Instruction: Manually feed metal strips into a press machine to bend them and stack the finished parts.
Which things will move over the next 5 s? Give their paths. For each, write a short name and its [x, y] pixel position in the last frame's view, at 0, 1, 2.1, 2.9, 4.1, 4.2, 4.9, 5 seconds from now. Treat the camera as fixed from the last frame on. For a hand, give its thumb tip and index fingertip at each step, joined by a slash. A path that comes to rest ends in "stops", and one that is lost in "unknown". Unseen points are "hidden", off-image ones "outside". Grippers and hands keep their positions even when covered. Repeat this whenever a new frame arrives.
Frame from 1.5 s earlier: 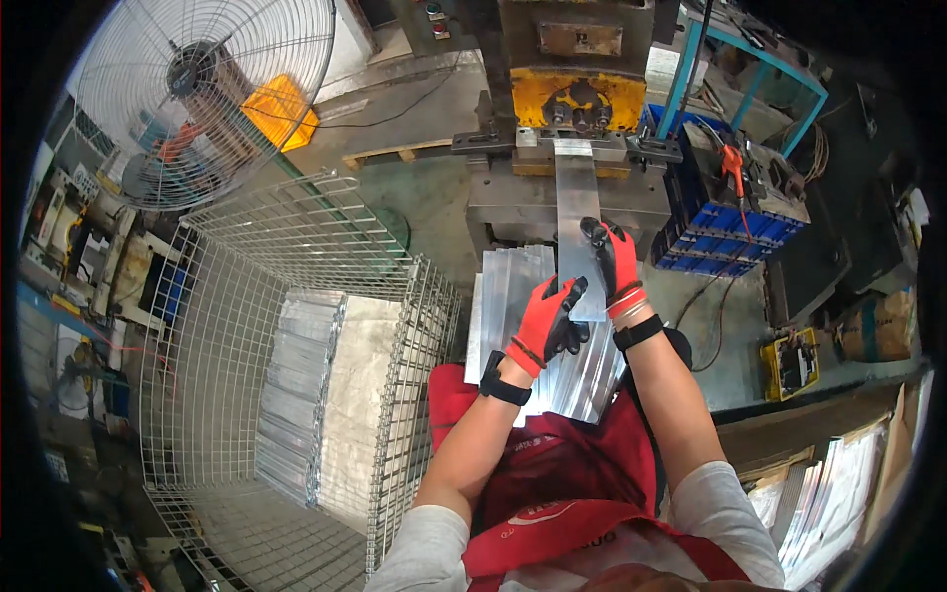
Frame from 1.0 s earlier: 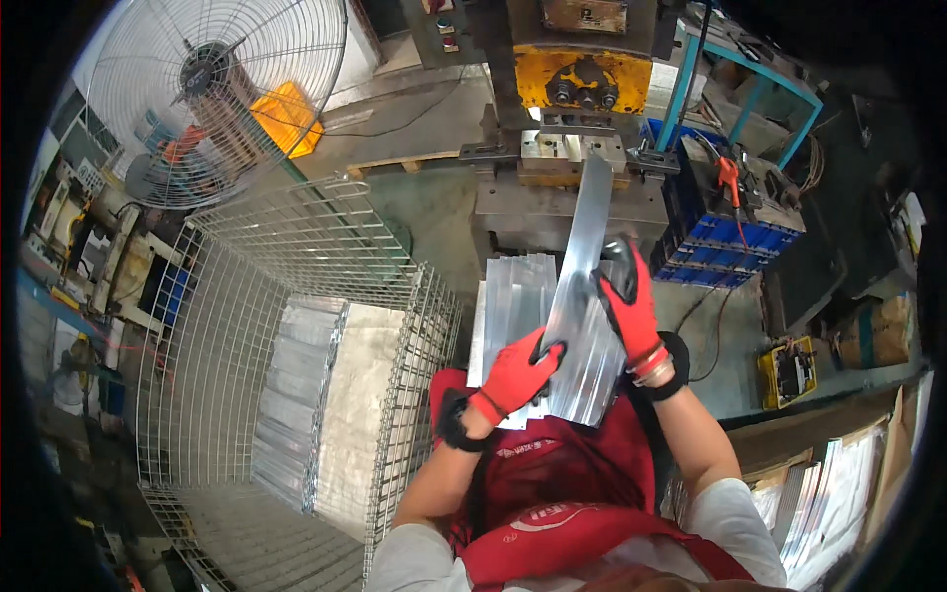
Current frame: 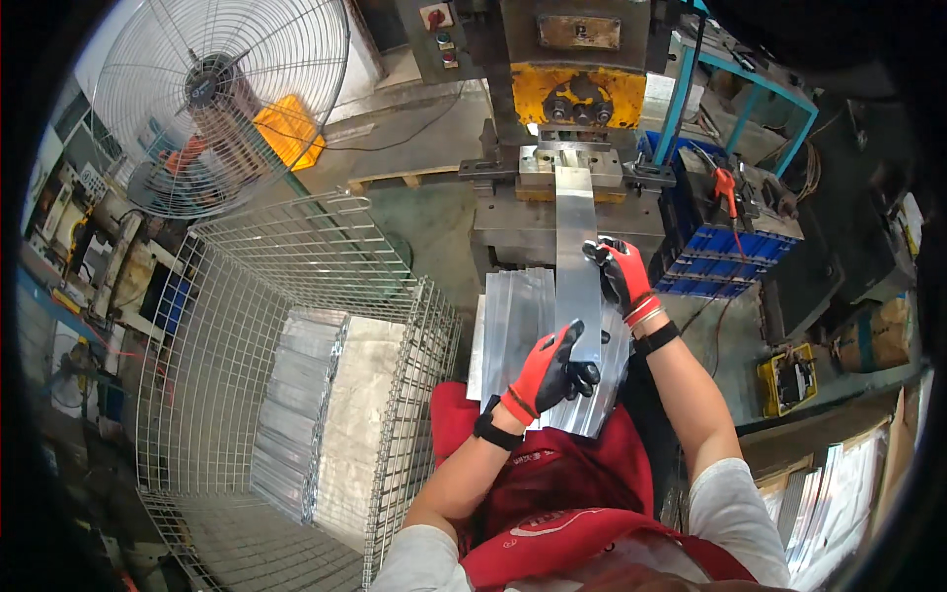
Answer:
flat metal strip: [577, 263] [579, 248] [580, 252] [565, 365] [591, 350] [589, 350] hidden hidden
left hand: [573, 326]/[595, 337] [579, 300]/[589, 315] [582, 319]/[594, 325] [568, 442]/[548, 415] [588, 402]/[567, 387] [588, 401]/[567, 387] [558, 389]/[529, 363] [507, 391]/[468, 373]
right hand: [592, 242]/[601, 255] [587, 246]/[577, 250] [595, 254]/[580, 250] [609, 355]/[585, 346] [649, 345]/[622, 335] [649, 345]/[623, 335] [632, 354]/[616, 342] [619, 361]/[604, 351]

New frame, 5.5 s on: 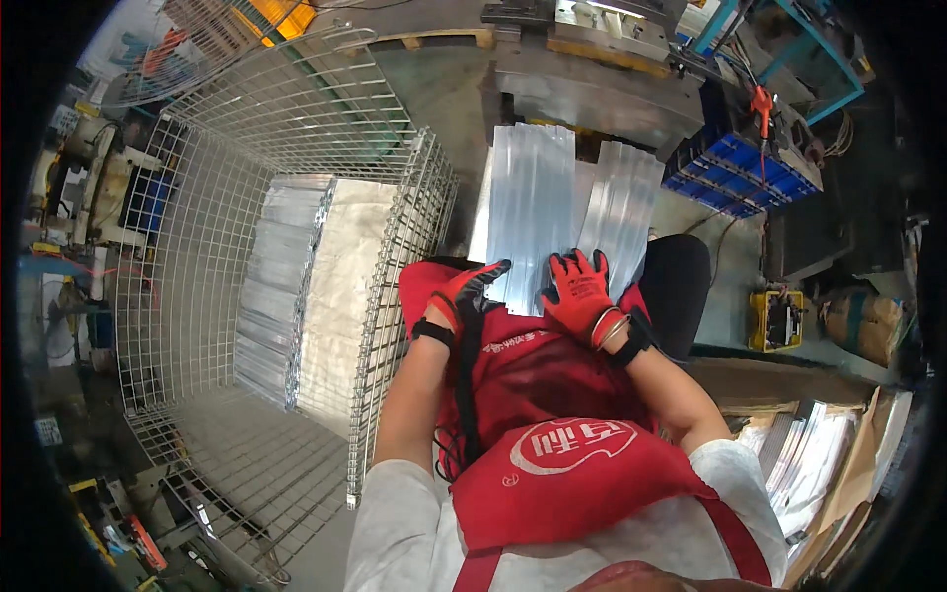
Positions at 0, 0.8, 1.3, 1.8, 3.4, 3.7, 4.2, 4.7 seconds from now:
bundle of metal strips: [531, 218] [513, 233] [516, 247] [534, 241] [560, 212] [565, 213] [561, 193] [560, 235]
left hand: [500, 281]/[508, 265] [486, 277]/[491, 276] [493, 296]/[507, 288] [518, 314]/[525, 288] [527, 252]/[537, 198] [522, 248]/[536, 197] [541, 239]/[540, 213] [537, 290]/[547, 278]
right hand: [545, 299]/[556, 259] [544, 291]/[553, 258] [548, 264]/[563, 247] [563, 274]/[550, 250] [569, 248]/[560, 198] [589, 239]/[580, 215] [583, 222]/[582, 209] [602, 285]/[592, 259]

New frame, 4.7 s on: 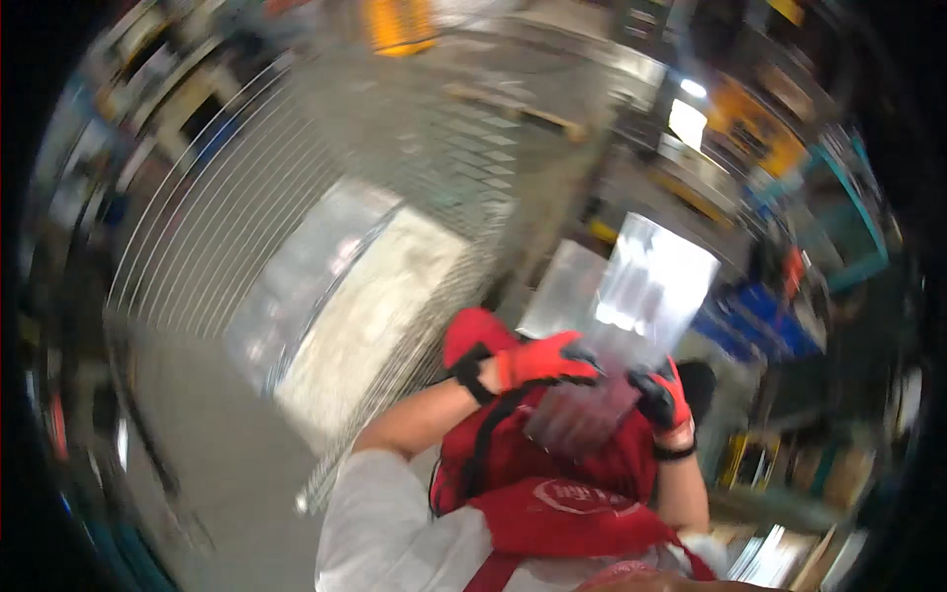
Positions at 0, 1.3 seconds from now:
bundle of metal strips: [621, 334] [634, 312]
left hand: [588, 374]/[596, 367] [624, 387]/[624, 338]
right hand: [636, 386]/[634, 363] [659, 304]/[638, 303]

